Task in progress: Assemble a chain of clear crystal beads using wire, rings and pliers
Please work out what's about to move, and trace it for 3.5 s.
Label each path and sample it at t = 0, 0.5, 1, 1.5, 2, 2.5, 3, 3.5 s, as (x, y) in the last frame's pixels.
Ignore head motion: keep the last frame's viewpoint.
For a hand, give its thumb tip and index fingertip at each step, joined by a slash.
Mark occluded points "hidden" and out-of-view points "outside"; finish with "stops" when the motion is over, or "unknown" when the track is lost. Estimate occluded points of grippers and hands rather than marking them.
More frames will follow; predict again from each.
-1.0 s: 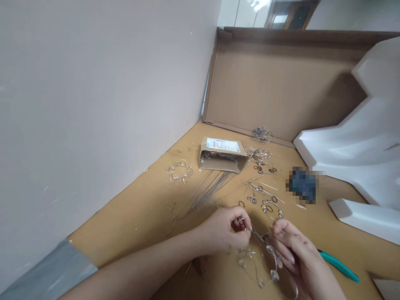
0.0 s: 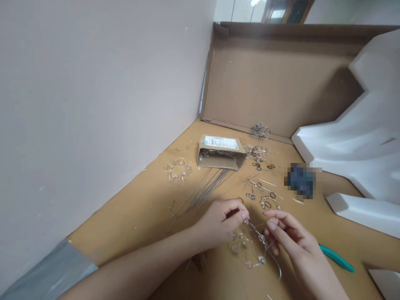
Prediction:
wire chain of clear crystal beads: (256, 246) (257, 245) (253, 240) (255, 240) (255, 242) (254, 238) (256, 240) (258, 243)
right hand: (268, 222)/(264, 216) (261, 225)/(260, 228) (261, 229)/(258, 231) (265, 225)/(263, 234) (266, 224)/(264, 235) (263, 225)/(262, 236) (270, 220)/(266, 230) (271, 218)/(268, 229)

